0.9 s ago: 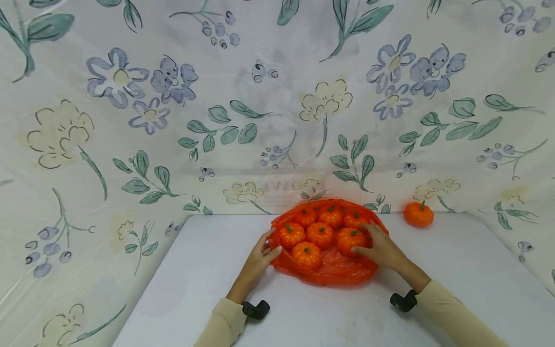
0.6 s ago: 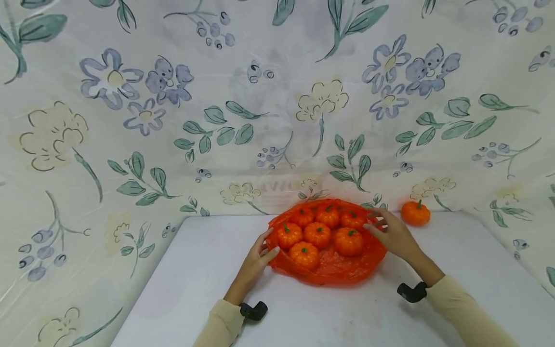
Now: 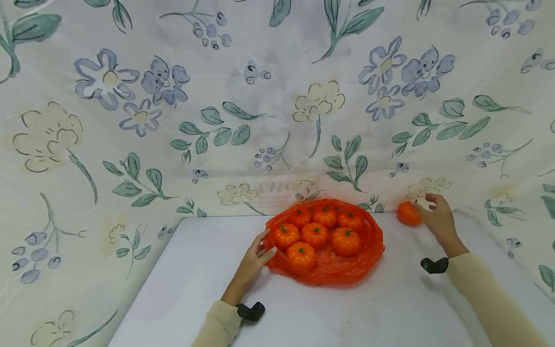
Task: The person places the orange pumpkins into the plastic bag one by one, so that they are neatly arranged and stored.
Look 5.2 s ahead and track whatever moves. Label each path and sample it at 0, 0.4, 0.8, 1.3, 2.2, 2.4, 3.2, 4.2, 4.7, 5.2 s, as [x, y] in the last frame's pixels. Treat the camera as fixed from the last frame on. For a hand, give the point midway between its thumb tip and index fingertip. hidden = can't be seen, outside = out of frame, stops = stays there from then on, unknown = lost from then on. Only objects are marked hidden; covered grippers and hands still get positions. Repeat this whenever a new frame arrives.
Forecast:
small orange pumpkin: [410, 213] [410, 213] [410, 214] [410, 213] [402, 210] [394, 211] [348, 230] [330, 247] [328, 250] hidden
right hand: [404, 198] [403, 204] [399, 210] [400, 213] [389, 205] [381, 207] [335, 226] [315, 245] [314, 248] unknown

